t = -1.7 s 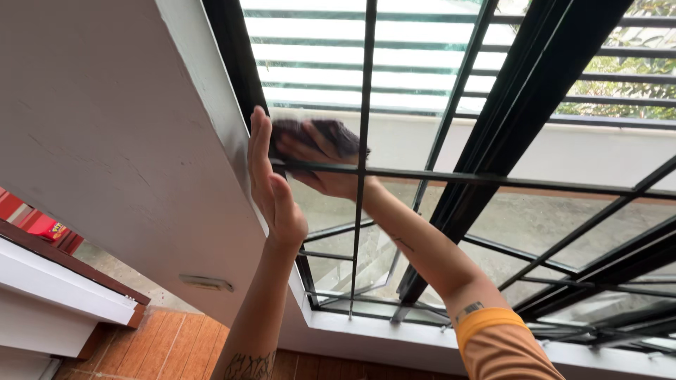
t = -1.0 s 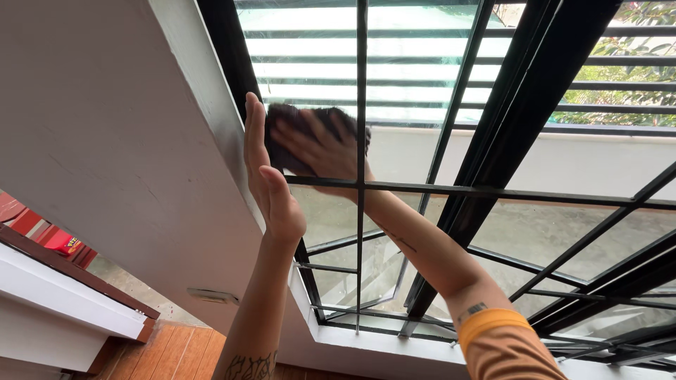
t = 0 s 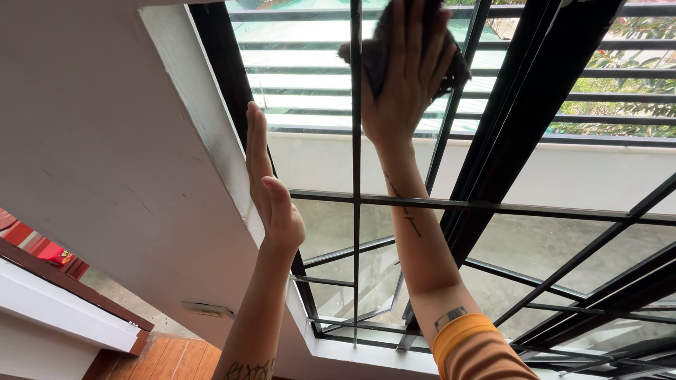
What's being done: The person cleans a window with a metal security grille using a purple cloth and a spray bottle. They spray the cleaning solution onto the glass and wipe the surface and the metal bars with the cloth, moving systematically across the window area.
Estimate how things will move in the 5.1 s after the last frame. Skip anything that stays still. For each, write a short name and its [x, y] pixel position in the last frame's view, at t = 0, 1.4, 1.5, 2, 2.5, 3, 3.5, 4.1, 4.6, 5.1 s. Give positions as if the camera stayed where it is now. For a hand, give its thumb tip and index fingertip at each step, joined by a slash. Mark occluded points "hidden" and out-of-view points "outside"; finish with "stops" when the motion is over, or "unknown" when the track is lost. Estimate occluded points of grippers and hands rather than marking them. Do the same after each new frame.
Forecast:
purple cloth: [407, 51] [444, 67] [441, 58] [412, 171] [407, 202] [365, 216] [379, 212] [320, 180] [320, 183] [337, 229]
left hand: [266, 180]/[259, 113] [316, 103]/[351, 65] [317, 92]/[354, 55] [310, 131]/[342, 92] [310, 210]/[308, 190] [309, 226]/[314, 210] [305, 230]/[310, 215] [294, 244]/[298, 222] [300, 248]/[307, 227] [309, 253]/[315, 238]
right hand: [355, 66]/[399, 15] [440, 54]/[471, 42] [443, 31]/[479, 14] [410, 163]/[418, 164] [410, 192]/[419, 193] [363, 227]/[358, 212] [379, 219]/[374, 206] [308, 189]/[302, 177] [317, 194]/[300, 185] [334, 239]/[323, 234]

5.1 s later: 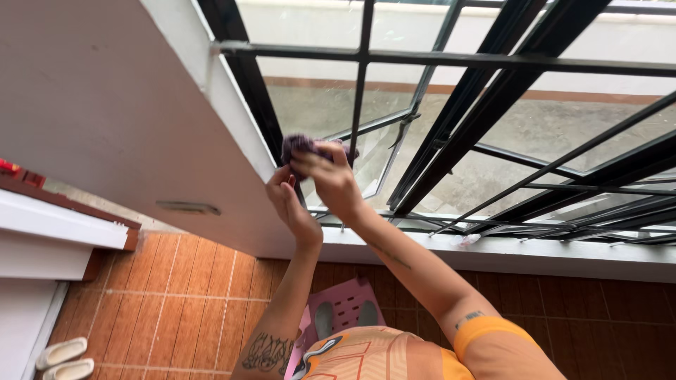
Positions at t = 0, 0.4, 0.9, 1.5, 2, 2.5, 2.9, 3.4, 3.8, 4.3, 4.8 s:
purple cloth: [312, 154] [401, 109] [333, 138] [337, 124] [318, 135] [324, 101] [389, 75] [340, 80] [319, 33] outside [354, 9]
left hand: [282, 184]/[288, 166] [291, 150]/[305, 122] [283, 127]/[290, 100] [262, 127]/[265, 96] [261, 130]/[264, 98] [270, 124]/[274, 91] [273, 128]/[275, 97] [252, 129]/[243, 91] [249, 129]/[238, 84] [229, 80]/[219, 16] [203, 29]/outside
right hand: [309, 166]/[296, 162] [389, 126]/[393, 109] [310, 146]/[305, 120] [319, 133]/[325, 121] [297, 147]/[290, 130] [298, 108]/[306, 75] [374, 65]/[413, 48] [351, 72]/[308, 54] [288, 56]/[287, 21] outside outside

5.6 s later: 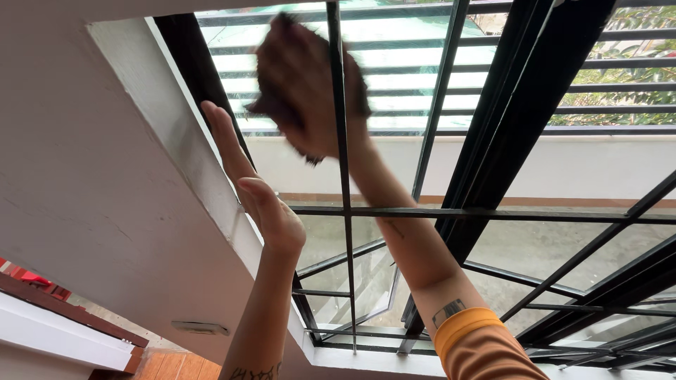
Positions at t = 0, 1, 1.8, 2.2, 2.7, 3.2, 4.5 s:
purple cloth: [306, 87] [401, 139] [402, 190] [420, 154] [421, 93] [414, 161] [373, 117]
left hand: [243, 185]/[223, 118] [273, 216]/[260, 152] [289, 240]/[265, 188] [332, 188]/[330, 139] [324, 91]/[365, 70] [320, 112]/[348, 79] [327, 81]/[380, 84]
right hand: [270, 110]/[271, 61] [385, 129]/[425, 105] [417, 173]/[407, 175] [440, 138]/[432, 131] [437, 72]/[434, 66] [427, 155]/[429, 147] [365, 129]/[403, 91]

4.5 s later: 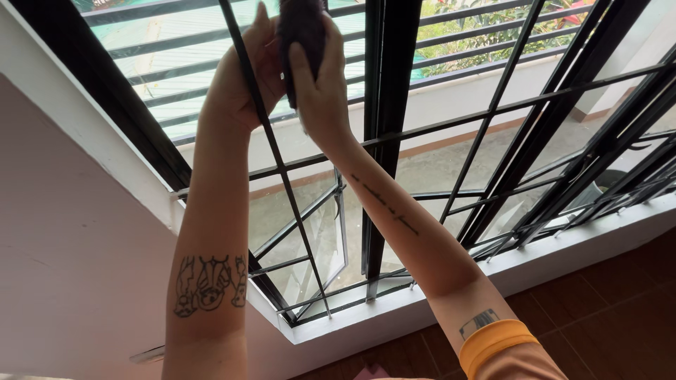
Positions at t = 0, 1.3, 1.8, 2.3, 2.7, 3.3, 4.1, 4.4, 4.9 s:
purple cloth: [301, 40] [326, 7] [318, 74] [344, 172] [329, 112] [342, 136] [333, 202] [343, 178] [341, 209]
left hand: [258, 12]/[298, 13] [185, 27]/[235, 2] [193, 75]/[237, 41] [258, 188]/[275, 181] [268, 190]/[285, 175] [266, 198]/[284, 181] [261, 208]/[281, 195] [263, 215]/[281, 201] [259, 234]/[272, 222]
right hand: [299, 49]/[316, 14] outside [322, 42]/[324, 45] [344, 182]/[350, 166] [332, 112]/[338, 102] [343, 123]/[340, 127] [339, 196]/[340, 191] [349, 177]/[348, 173] [349, 197]/[345, 196]

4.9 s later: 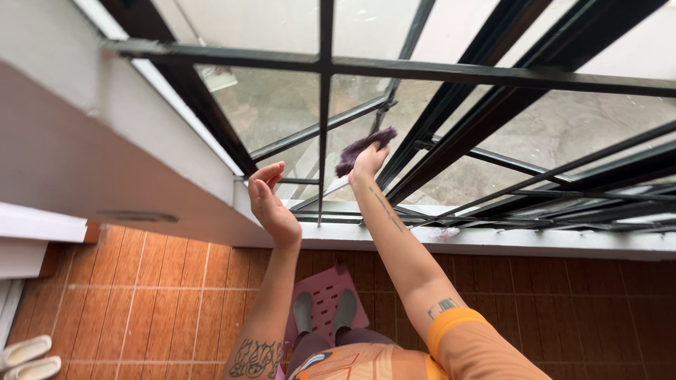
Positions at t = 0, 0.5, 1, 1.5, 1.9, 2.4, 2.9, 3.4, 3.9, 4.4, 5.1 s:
purple cloth: [364, 149] [327, 149] [311, 163] [328, 167] [310, 167] [305, 174] [312, 154] [282, 122] [314, 123] [333, 114] [335, 119]
left hand: [256, 182]/[277, 168] [281, 186]/[288, 183] [316, 167]/[306, 170] [320, 182]/[315, 179] [307, 178]/[302, 180] [297, 183]/[300, 182] [280, 165]/[295, 153] [241, 200]/[226, 165] [253, 202]/[240, 166] [248, 211]/[238, 177] [283, 184]/[261, 165]
right hand: [378, 139]/[375, 136] [327, 143]/[334, 141] [318, 176]/[308, 160] [329, 191]/[323, 172] [317, 186]/[315, 166] [305, 186]/[308, 165] [293, 163]/[311, 152] [253, 133]/[250, 116] [285, 118]/[297, 104] [311, 108]/[336, 96] [324, 120]/[357, 108]

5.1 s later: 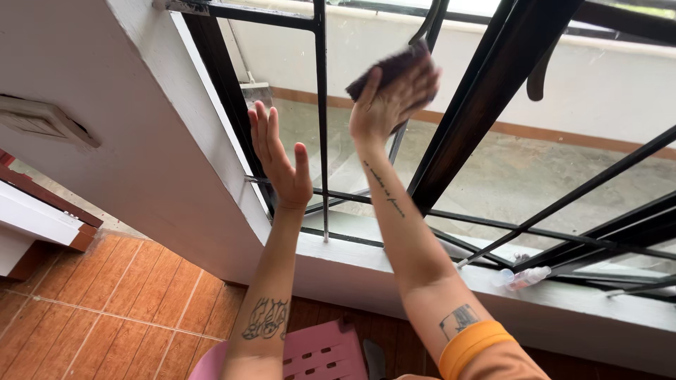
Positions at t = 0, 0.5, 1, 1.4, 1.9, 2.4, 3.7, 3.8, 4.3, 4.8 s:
purple cloth: [393, 76] [425, 39] [427, 35] [391, 136] [364, 234] [322, 230] [377, 182] [359, 158] [334, 9] outside
left hand: [299, 144]/[271, 109] [299, 154]/[263, 123] [291, 151]/[257, 118] [291, 148]/[256, 116] [262, 231]/[255, 203] [263, 246]/[278, 228] [228, 285]/[258, 244] [219, 278]/[251, 236] [174, 18]/outside unknown
right hand: [377, 73]/[428, 62] [423, 31]/[442, 22] [430, 28]/[441, 22] [411, 121]/[410, 127] [370, 236]/[375, 226] [327, 233]/[323, 226] [405, 173]/[384, 163] [385, 149]/[356, 150] outside outside

